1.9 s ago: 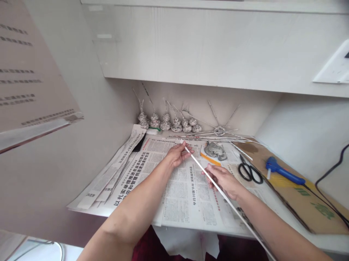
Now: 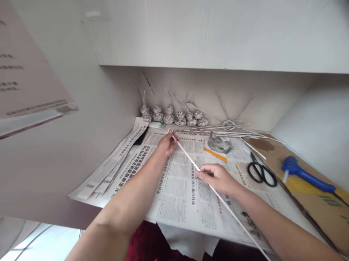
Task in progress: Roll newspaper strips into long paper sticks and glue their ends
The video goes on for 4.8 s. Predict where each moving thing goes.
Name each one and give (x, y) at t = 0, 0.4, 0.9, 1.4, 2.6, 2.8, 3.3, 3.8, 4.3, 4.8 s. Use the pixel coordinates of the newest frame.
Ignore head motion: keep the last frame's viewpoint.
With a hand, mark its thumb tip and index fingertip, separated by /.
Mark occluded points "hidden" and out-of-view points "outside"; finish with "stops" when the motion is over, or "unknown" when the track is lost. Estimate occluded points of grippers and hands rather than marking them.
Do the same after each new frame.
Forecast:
long rolled newspaper stick: (218, 194) (230, 195) (222, 191) (217, 191) (225, 195) (225, 196) (226, 200) (228, 200) (232, 200) (233, 200)
left hand: (171, 130)/(174, 132) (172, 127)/(175, 130) (169, 128)/(173, 130) (174, 130)/(178, 133) (186, 134)/(190, 137) (187, 135)/(191, 138) (190, 137)/(194, 140) stops
right hand: (197, 171)/(199, 179) (206, 164)/(207, 176) (202, 169)/(203, 178) (203, 166)/(201, 176) (207, 163)/(207, 174) (206, 163)/(203, 173) stops

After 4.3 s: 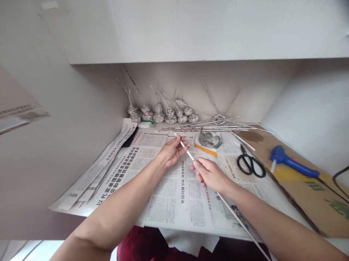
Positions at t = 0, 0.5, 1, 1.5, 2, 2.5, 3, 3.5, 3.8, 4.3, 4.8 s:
long rolled newspaper stick: (220, 195) (221, 195) (221, 195) (222, 196) (222, 195) (218, 196) (218, 196) (217, 196) (216, 196) (211, 188) (217, 192)
right hand: (194, 160)/(194, 169) (194, 159)/(192, 168) (194, 158)/(191, 167) (194, 159)/(188, 166) (196, 158)/(192, 166) (194, 159)/(191, 169) (194, 159)/(192, 169) (193, 159)/(193, 168) (195, 158)/(194, 168) (195, 158)/(192, 169) (195, 158)/(195, 169)

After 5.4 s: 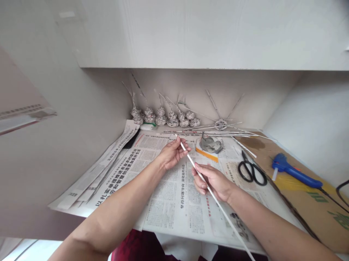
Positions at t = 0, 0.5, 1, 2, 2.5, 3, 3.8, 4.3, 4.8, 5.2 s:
long rolled newspaper stick: (214, 197) (214, 198) (215, 197) (219, 199) (217, 195) (213, 195) (213, 193) (216, 200) (222, 201) (218, 205)
right hand: (196, 163)/(194, 175) (194, 165)/(194, 175) (195, 164)/(196, 176) (196, 163)/(195, 174) (196, 161)/(195, 172) (195, 162)/(194, 172) (194, 163)/(195, 171) (202, 155)/(195, 167) (196, 162)/(196, 174) (194, 163)/(192, 173)

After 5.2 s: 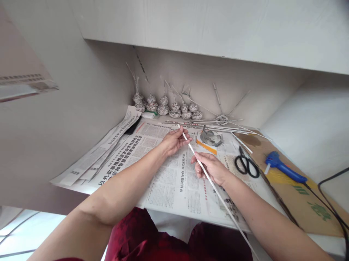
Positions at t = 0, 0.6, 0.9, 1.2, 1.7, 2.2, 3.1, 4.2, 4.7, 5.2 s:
long rolled newspaper stick: (216, 191) (217, 191) (217, 190) (218, 189) (221, 187) (215, 186) (212, 182) (212, 183) (216, 183) (216, 186)
left hand: (183, 127)/(187, 132) (180, 126)/(183, 130) (179, 125)/(182, 130) (178, 125)/(181, 130) (173, 123)/(176, 127) (167, 121)/(171, 124) (166, 120)/(170, 124) (173, 121)/(177, 125) stops
right hand: (196, 152)/(193, 161) (211, 140)/(217, 132) (211, 138)/(211, 137) (210, 136)/(213, 139) (207, 139)/(208, 133) (195, 154)/(191, 161) (193, 157)/(191, 162) (194, 158)/(194, 164) (196, 154)/(195, 164) (196, 154)/(190, 167)

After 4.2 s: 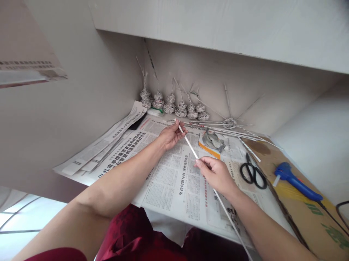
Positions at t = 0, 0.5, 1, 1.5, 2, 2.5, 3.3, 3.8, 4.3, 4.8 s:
long rolled newspaper stick: (214, 190) (219, 190) (219, 193) (214, 193) (220, 196) (219, 194) (209, 185) (208, 185) (214, 189) (217, 193)
left hand: (178, 121)/(183, 125) (179, 120)/(183, 124) (177, 120)/(182, 123) (173, 118)/(178, 121) (170, 118)/(176, 120) (169, 118)/(175, 120) (168, 116)/(174, 119) (182, 124)/(186, 125) (194, 133)/(199, 136) (202, 140)/(205, 143)
right hand: (197, 161)/(197, 168) (200, 157)/(197, 167) (200, 157)/(192, 170) (198, 161)/(198, 173) (202, 160)/(198, 174) (199, 165)/(199, 174) (197, 162)/(196, 174) (199, 161)/(198, 172) (202, 157)/(201, 167) (204, 155)/(203, 163)

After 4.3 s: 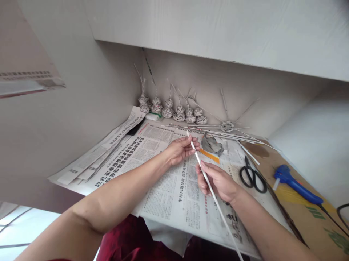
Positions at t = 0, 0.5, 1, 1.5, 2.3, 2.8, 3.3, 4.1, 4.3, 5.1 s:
long rolled newspaper stick: (213, 195) (217, 199) (219, 200) (220, 201) (218, 200) (216, 200) (215, 201) (219, 211) (220, 216) (221, 220)
left hand: (192, 138)/(197, 141) (201, 145)/(203, 148) (203, 148)/(205, 150) (202, 148)/(205, 150) (202, 150)/(204, 150) (202, 150)/(203, 149) (202, 150)/(202, 149) (209, 159)/(208, 158) (211, 162)/(209, 160) (207, 160)/(204, 156)
right hand: (201, 163)/(200, 173) (202, 160)/(202, 168) (201, 162)/(203, 170) (204, 159)/(204, 170) (204, 159)/(204, 171) (203, 160)/(203, 172) (203, 160)/(202, 172) (205, 155)/(208, 156) (208, 154)/(209, 156) (231, 155)/(228, 153)

